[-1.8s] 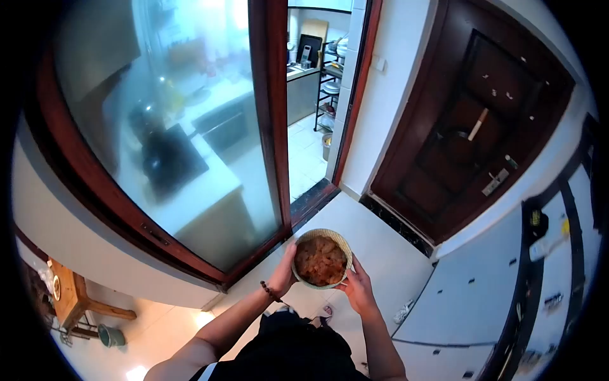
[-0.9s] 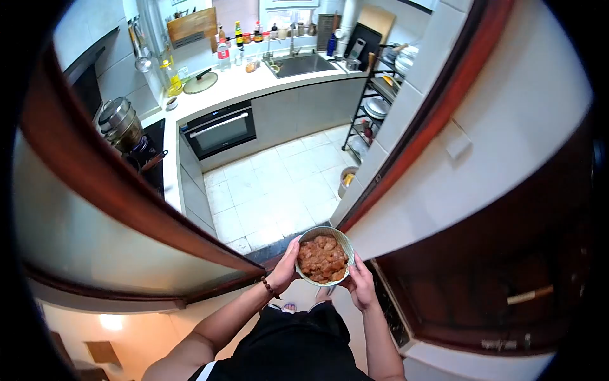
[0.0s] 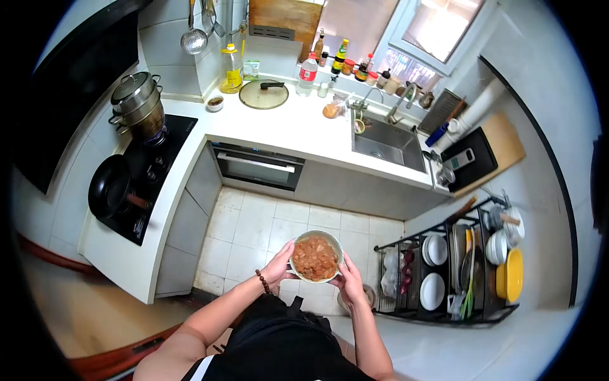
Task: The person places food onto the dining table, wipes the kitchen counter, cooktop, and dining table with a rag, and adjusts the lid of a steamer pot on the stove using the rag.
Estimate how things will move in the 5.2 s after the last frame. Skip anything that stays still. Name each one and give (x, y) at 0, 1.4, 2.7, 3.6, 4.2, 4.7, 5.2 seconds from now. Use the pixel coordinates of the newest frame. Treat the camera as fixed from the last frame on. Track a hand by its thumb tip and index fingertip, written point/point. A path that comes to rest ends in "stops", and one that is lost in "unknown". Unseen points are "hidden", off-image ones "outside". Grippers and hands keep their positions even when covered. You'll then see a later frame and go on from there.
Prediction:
bowl of marinated meat: (315, 257) (306, 78) (324, 92) (324, 92) hidden hidden hidden
plastic bag of bread buns: (333, 110) (333, 110) (337, 106) (309, 273) outside outside hidden
left hand: (293, 244)/(301, 241) (292, 74)/(297, 84) (351, 91)/(339, 81) (329, 299)/(316, 285) outside outside unknown
right hand: (340, 263)/(341, 249) (313, 77)/(313, 81) (352, 80)/(352, 81) (326, 276)/(323, 278) outside unknown

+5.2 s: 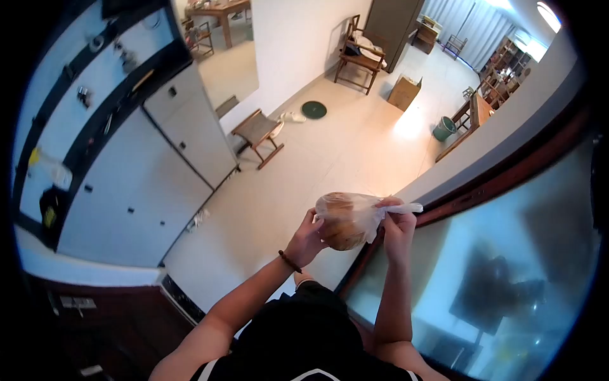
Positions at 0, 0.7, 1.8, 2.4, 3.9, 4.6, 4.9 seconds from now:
plastic bag of bread buns: (348, 220) (394, 70) (461, 66) (486, 85) (497, 106) stops
empty clear plastic bag: hidden (502, 115) (502, 115) (502, 115) (502, 112) (501, 110) (474, 92)
left hand: (321, 219)/(328, 210) (383, 66)/(387, 73) (457, 63)/(456, 66) (483, 82)/(481, 85) (504, 95)/(507, 95) (511, 89)/(514, 95) (491, 73)/(493, 77)
right hand: (381, 213)/(378, 208) (408, 63)/(407, 59) (467, 62)/(468, 63) (492, 81)/(492, 82) (512, 96)/(512, 98) (512, 90)/(513, 94) (487, 67)/(486, 70)

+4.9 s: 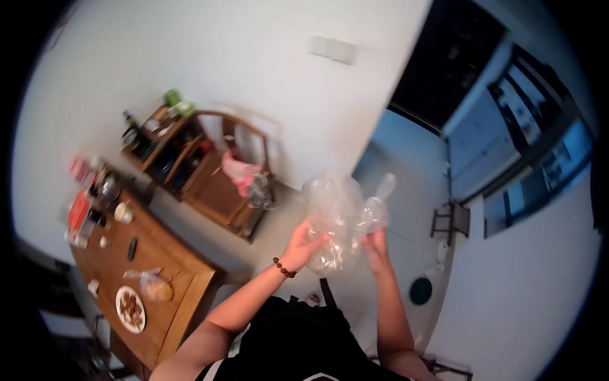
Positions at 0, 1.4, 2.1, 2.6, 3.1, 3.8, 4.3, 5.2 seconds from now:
empty clear plastic bag: (341, 221) (439, 102) (421, 60) (399, 43) (378, 32) (360, 37) (349, 40) hidden
left hand: (327, 235)/(324, 213) (450, 91)/(450, 92) (425, 47)/(425, 47) (405, 34)/(404, 34) (381, 20)/(382, 20) (348, 15)/(350, 17) (344, 30)/(345, 32) (351, 43)/(352, 47)
right hand: (359, 234)/(377, 207) (451, 81)/(451, 80) (427, 44)/(427, 44) (410, 27)/(407, 25) (382, 17)/(381, 17) (348, 14)/(349, 16) (346, 27)/(347, 30) (358, 47)/(360, 51)

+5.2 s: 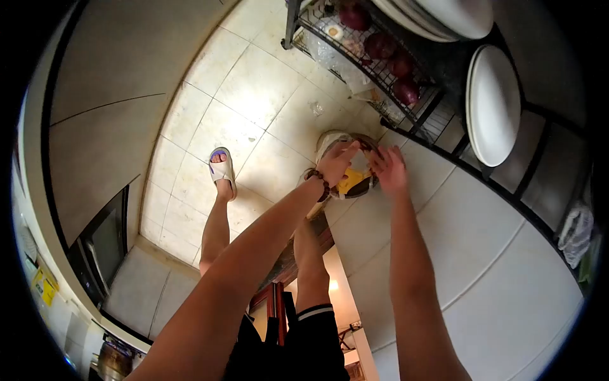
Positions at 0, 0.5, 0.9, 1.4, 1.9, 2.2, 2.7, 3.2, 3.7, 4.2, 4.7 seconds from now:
grey-brown rag: hidden hidden hidden hidden hidden hidden hidden (35, 239) (33, 224) (47, 253) (63, 274)
left hand: (355, 142)/(350, 147) (237, 299)/(257, 279) (110, 369)/(121, 356) unknown
right hand: (391, 149)/(393, 146) (304, 305)/(306, 282) outside unknown

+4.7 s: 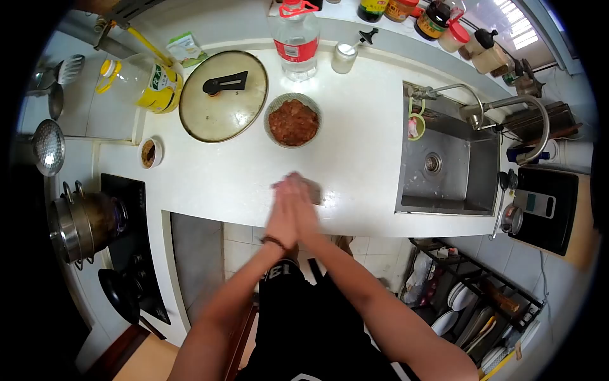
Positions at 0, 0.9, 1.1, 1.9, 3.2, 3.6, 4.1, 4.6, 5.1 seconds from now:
grey-brown rag: (304, 191) (464, 216) (477, 217) (428, 220) (388, 223) (214, 189) (295, 213) (360, 238) hidden
left hand: (301, 213)/(297, 187) (449, 230)/(454, 213) (441, 227)/(446, 207) (398, 238)/(390, 203) (360, 271)/(355, 254) (227, 270)/(225, 264) (219, 274)/(219, 273) (250, 263)/(248, 257) (149, 333)/(138, 322)
right hand: (288, 207)/(284, 184) (449, 218)/(461, 202) (464, 207)/(480, 201) (408, 239)/(419, 212) (361, 246)/(370, 222) (196, 218)/(186, 194) (265, 238)/(269, 213) (328, 247)/(337, 225) (143, 312)/(116, 297)

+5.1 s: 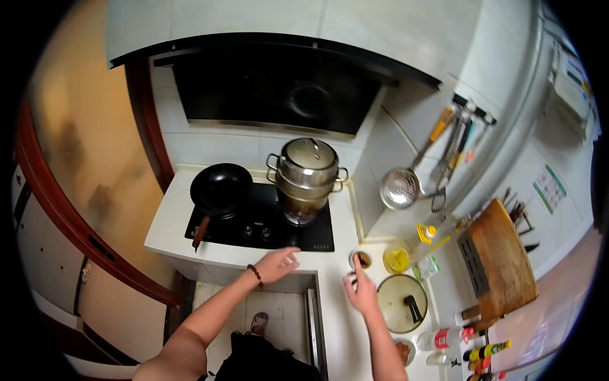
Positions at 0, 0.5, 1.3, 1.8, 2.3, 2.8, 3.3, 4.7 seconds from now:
left hand: (298, 266)/(299, 250) (269, 147)/(269, 119) (299, 107)/(297, 85) (264, 99)/(258, 77) (251, 103)/(247, 80) (249, 117)/(247, 91) (261, 123)/(258, 98) (286, 116)/(280, 91)
right hand: (346, 280)/(357, 258) (308, 122)/(300, 96) (315, 94)/(303, 76) (275, 92)/(263, 73) (269, 90)/(255, 72) (252, 110)/(246, 86) (300, 102)/(298, 76) (311, 99)/(305, 77)

